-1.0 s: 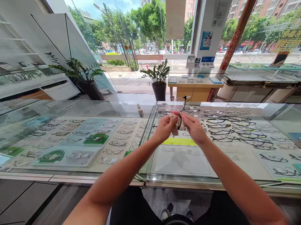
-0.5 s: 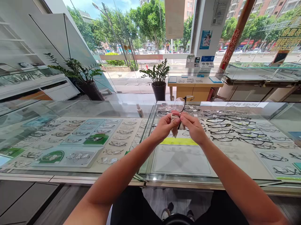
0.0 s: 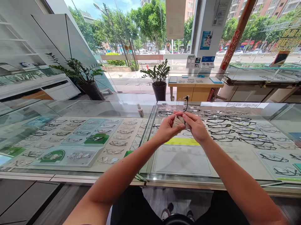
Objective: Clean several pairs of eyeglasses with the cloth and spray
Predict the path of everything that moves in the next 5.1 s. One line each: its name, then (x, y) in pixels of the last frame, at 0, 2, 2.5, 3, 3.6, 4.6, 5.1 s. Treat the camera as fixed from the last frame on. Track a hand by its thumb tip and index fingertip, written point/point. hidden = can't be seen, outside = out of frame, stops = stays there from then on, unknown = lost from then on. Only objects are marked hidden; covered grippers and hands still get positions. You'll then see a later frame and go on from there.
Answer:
black half-rim eyeglasses: (184, 115) (180, 116) (179, 116) (180, 115) (183, 115) (183, 119) (197, 110)
beige cleaning cloth: (179, 122) (179, 125) (179, 125) (178, 125) (179, 126) (181, 133) (178, 114)
left hand: (186, 126)/(184, 116) (177, 114)/(176, 121) (177, 114)/(177, 121) (178, 114)/(178, 120) (185, 123)/(181, 123) (181, 119)/(184, 122) (175, 116)/(181, 114)

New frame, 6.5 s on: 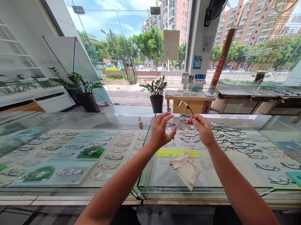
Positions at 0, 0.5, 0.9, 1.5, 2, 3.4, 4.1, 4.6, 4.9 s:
black half-rim eyeglasses: (187, 116) (185, 103) (180, 90) (178, 92) (177, 92) (177, 91) (175, 93) stops
left hand: (176, 126)/(174, 116) (182, 116)/(180, 96) (171, 101)/(163, 85) (171, 100)/(165, 88) (170, 99)/(160, 90) (171, 99)/(161, 89) (171, 100)/(159, 90) stops
right hand: (192, 118)/(190, 121) (191, 105)/(193, 113) (188, 104)/(196, 82) (185, 100)/(191, 87) (185, 99)/(193, 88) (186, 99)/(192, 87) (184, 100)/(188, 88) stops

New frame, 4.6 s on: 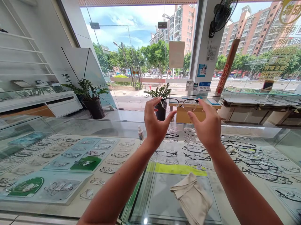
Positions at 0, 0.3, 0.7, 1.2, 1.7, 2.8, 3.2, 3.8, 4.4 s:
black half-rim eyeglasses: (181, 103) (181, 103) (179, 103) (178, 104) (182, 102) (176, 105) (174, 105) (175, 106) (177, 106)
left hand: (176, 112)/(162, 100) (176, 112)/(161, 100) (175, 110)/(160, 99) (174, 109)/(159, 99) (176, 110)/(163, 101) (175, 110)/(160, 101) (171, 108)/(155, 98) (172, 111)/(156, 98) (173, 112)/(158, 99)
right hand: (190, 113)/(197, 99) (189, 112)/(197, 99) (188, 112)/(195, 100) (187, 112)/(193, 102) (190, 110)/(198, 98) (188, 112)/(194, 99) (191, 111)/(193, 101) (199, 105)/(198, 106) (198, 105)/(197, 105)

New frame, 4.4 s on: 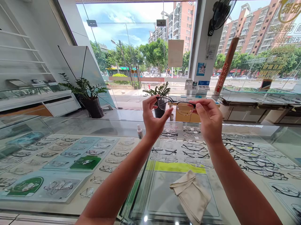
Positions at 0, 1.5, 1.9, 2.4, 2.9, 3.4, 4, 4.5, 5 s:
black half-rim eyeglasses: (175, 105) (183, 114) (183, 116) (184, 113) (177, 111) (172, 137) hidden hidden hidden
black thin-framed eyeglasses: hidden hidden hidden hidden hidden hidden (172, 135) (176, 124) (175, 123)
left hand: (172, 110)/(157, 98) (184, 121)/(175, 102) (185, 123)/(175, 102) (183, 115)/(179, 114) (179, 112)/(177, 115) (169, 137)/(170, 139) (169, 139)/(169, 140) (177, 125)/(173, 127) (177, 125)/(173, 126)
right hand: (197, 104)/(196, 104) (186, 116)/(186, 117) (184, 118)/(186, 118) (185, 113)/(186, 114) (179, 117)/(176, 116) (188, 114)/(191, 123) (186, 116)/(189, 124) (185, 122)/(184, 115) (182, 120)/(185, 115)

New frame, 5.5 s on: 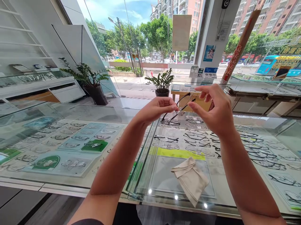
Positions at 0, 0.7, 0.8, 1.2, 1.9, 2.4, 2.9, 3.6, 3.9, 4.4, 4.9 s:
black thin-framed eyeglasses: (178, 108) (180, 99) (179, 99) (182, 101) (171, 124) (169, 132) (169, 132) (169, 132) hidden hidden hidden
clear-framed eyeglasses: hidden hidden hidden hidden hidden (175, 123) (173, 123) (174, 120) (180, 109) (183, 103) (183, 102)
left hand: (180, 108)/(175, 110) (182, 99)/(175, 104) (181, 99)/(175, 103) (184, 102)/(176, 105) (171, 123)/(171, 124) (167, 132)/(168, 132) (167, 126)/(169, 125) (172, 120)/(171, 120) (180, 109)/(177, 109) (184, 105)/(179, 106) (185, 105)/(178, 106)
right hand: (189, 103)/(193, 93) (172, 110)/(182, 114) (174, 110)/(183, 115) (179, 107)/(185, 113) (192, 109)/(197, 112) (191, 110)/(196, 116) (188, 111)/(194, 117) (189, 109)/(195, 116) (190, 108)/(197, 115) (185, 111)/(189, 115) (186, 110)/(187, 114)

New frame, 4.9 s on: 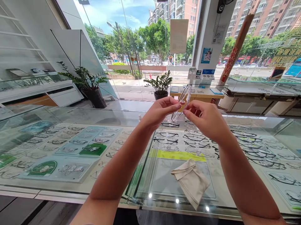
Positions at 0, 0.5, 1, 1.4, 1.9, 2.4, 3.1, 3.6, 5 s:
clear-framed eyeglasses: (182, 104) (179, 100) (179, 100) (171, 93) (166, 92) (177, 100) (208, 153) (198, 136) (191, 161)
small spray bottle: (142, 122) (142, 122) (142, 122) (142, 122) (142, 122) (142, 122) (142, 122) (141, 122) (172, 132)
left hand: (183, 106)/(176, 108) (178, 105)/(172, 105) (181, 104)/(174, 106) (174, 96)/(167, 99) (169, 93)/(162, 97) (182, 101)/(172, 104) (186, 127)/(184, 130) (149, 121)/(140, 116) (175, 122)/(174, 137)
right hand: (184, 111)/(186, 115) (206, 98)/(204, 100) (190, 106)/(182, 99) (190, 105)/(188, 99) (188, 107)/(185, 97) (180, 115)/(181, 102) (183, 133)/(180, 129) (192, 128)/(186, 129) (183, 134)/(178, 142)

